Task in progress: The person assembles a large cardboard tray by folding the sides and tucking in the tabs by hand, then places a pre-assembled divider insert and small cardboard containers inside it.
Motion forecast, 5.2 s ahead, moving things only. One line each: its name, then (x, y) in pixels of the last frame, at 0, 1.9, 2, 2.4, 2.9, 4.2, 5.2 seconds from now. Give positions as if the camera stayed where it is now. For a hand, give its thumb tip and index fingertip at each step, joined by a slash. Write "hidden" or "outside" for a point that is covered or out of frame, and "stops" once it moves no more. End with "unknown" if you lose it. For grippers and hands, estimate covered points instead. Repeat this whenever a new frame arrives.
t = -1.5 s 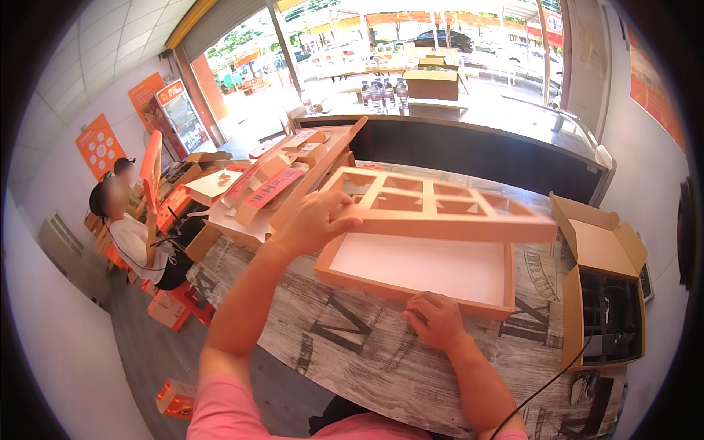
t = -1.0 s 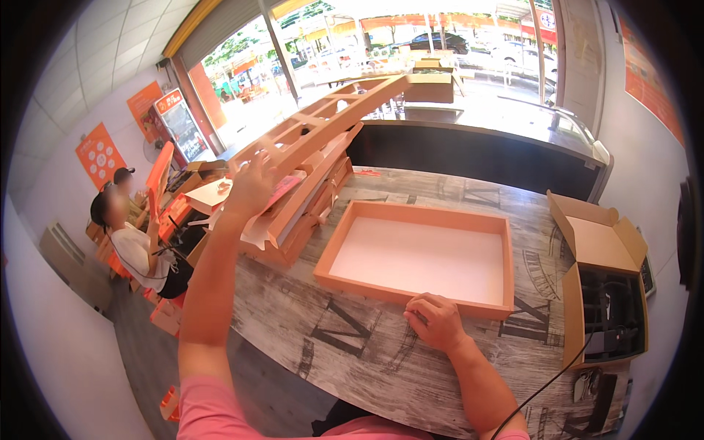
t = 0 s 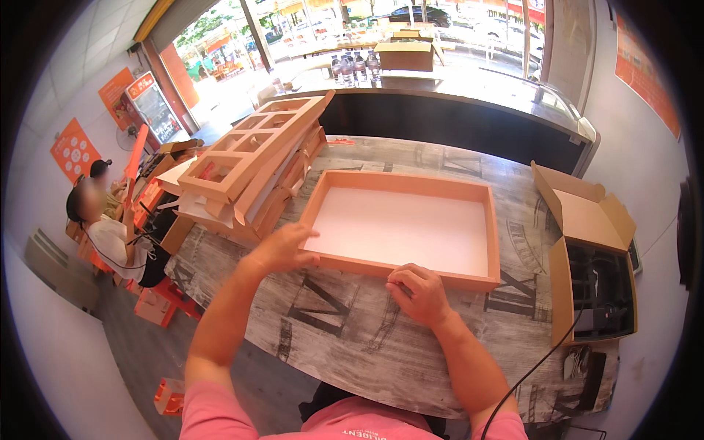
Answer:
large cardboard tray with white interior: (400, 228) (423, 157) (422, 156) (419, 153) (419, 146) (434, 201) (428, 205)
left hand: (316, 257)/(317, 235) (409, 274)/(401, 267) (408, 271)/(400, 264) (405, 259)/(393, 256) (407, 263)/(395, 257) (391, 255)/(382, 257) (376, 284)/(370, 281)
right hand: (392, 284)/(395, 283) (443, 254)/(465, 227) (442, 255)/(465, 227) (439, 258)/(463, 227) (437, 264)/(465, 230) (465, 241)/(470, 232) (473, 241)/(475, 231)

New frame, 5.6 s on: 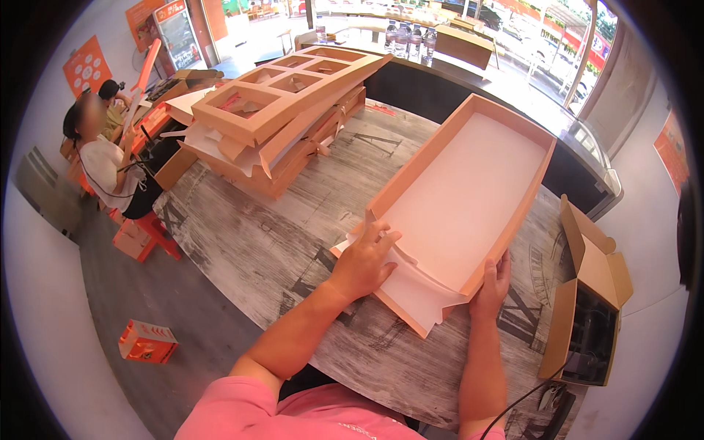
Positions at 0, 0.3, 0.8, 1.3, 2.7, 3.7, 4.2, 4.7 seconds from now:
large cardboard tray with white interior: (464, 198) (457, 203) (463, 206) (450, 206) (500, 169) (435, 228) (419, 220) (423, 224)
left hand: (392, 261)/(396, 239) (394, 249)/(387, 243) (388, 241)/(381, 238) (355, 214)/(356, 211) (513, 244)/(517, 217) (396, 224)/(380, 191) (419, 301)/(420, 276) (414, 325)/(409, 296)
right hand: (489, 258)/(501, 242) (467, 262)/(500, 242) (445, 268)/(498, 241) (470, 264)/(494, 241) (453, 261)/(501, 244) (516, 266)/(494, 250) (504, 257)/(483, 241) (495, 262)/(486, 238)

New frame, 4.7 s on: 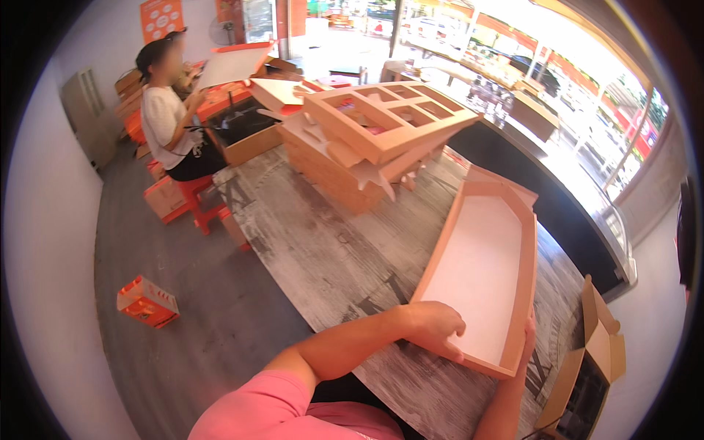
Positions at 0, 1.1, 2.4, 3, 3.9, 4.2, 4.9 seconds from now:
large cardboard tray with white interior: (482, 275) (522, 246) (502, 273) stops
left hand: (457, 360)/(454, 334) (448, 335)/(430, 326) (468, 325)/(462, 310) (473, 331)/(468, 324) (464, 329)/(468, 319) (441, 336)/(460, 315) (460, 318)/(468, 297)
right hand: (530, 320)/(525, 298) (520, 347)/(542, 317) (527, 332)/(531, 319) (528, 327)/(533, 317) (489, 346)/(494, 336) (492, 342)/(497, 332) (494, 342)/(495, 325)

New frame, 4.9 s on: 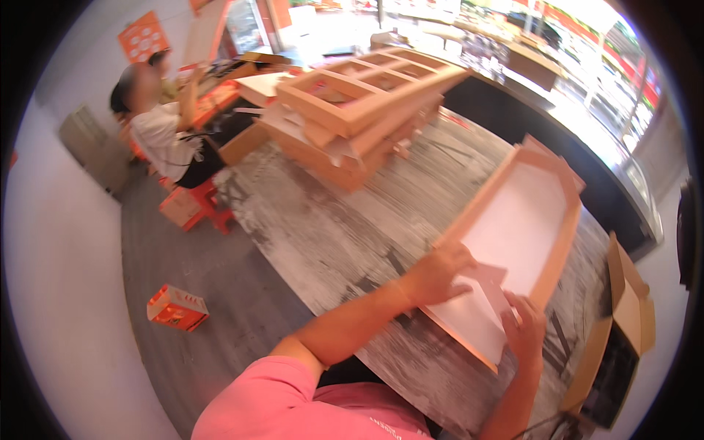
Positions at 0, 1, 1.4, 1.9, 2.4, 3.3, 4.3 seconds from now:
large cardboard tray with white interior: (513, 234) (504, 233) (500, 235) (501, 232) (505, 237) (497, 238) (495, 227)
left hand: (466, 290)/(472, 266) (425, 218)/(421, 223) (419, 247)/(421, 232) (423, 258)/(429, 232) (426, 266)/(433, 238) (405, 216)/(411, 195) (394, 224)/(404, 217)
right hand: (507, 313)/(507, 294) (526, 314)/(528, 298) (529, 338)/(537, 297) (515, 341)/(527, 300) (503, 336)/(518, 313) (525, 337)/(537, 328) (563, 346)/(569, 327)

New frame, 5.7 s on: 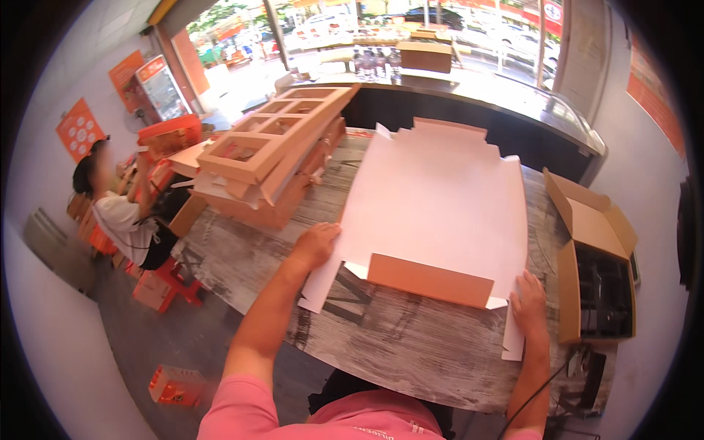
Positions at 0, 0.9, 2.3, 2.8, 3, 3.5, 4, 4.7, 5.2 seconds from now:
left hand: (334, 240)/(339, 228) (384, 284)/(384, 271) (394, 282)/(388, 248) (395, 283)/(390, 252) (395, 284)/(392, 253) (398, 284)/(395, 253) (400, 283)/(397, 253) (394, 282)/(393, 254) (383, 269)/(377, 260)
right hand: (514, 296)/(521, 278) (504, 328)/(517, 296) (486, 311)/(498, 279) (490, 308)/(500, 280) (489, 309)/(496, 282) (493, 307)/(494, 284) (495, 308)/(495, 284) (492, 308)/(495, 286) (493, 305)/(497, 292)

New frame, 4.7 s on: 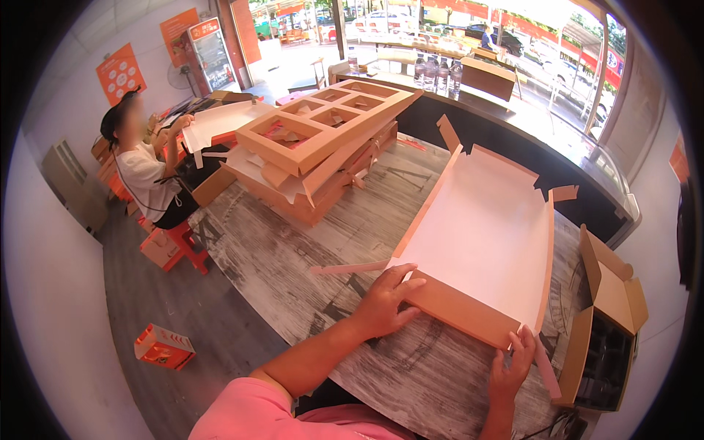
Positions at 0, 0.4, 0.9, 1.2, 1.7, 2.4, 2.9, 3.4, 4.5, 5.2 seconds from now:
large cardboard tray with white interior: (481, 238) (481, 239) (478, 241) (470, 241) (480, 246) (484, 239) (484, 244) (484, 252) (487, 253) (475, 257)
left hand: (416, 309)/(423, 282) (410, 295)/(407, 285) (400, 281)/(398, 277) (385, 265)/(378, 266) (383, 267)/(366, 268) (403, 278)/(380, 254) (395, 289)/(386, 260) (389, 296)/(392, 258) (403, 299)/(412, 273) (404, 310)/(405, 280)
right hand: (502, 355)/(511, 335) (504, 354)/(512, 343) (521, 350)/(523, 351) (531, 346)/(527, 346) (525, 347)/(522, 350) (522, 348)/(527, 353) (521, 343)/(532, 339) (517, 349)/(535, 332) (507, 356)/(519, 338) (492, 357)/(519, 337)

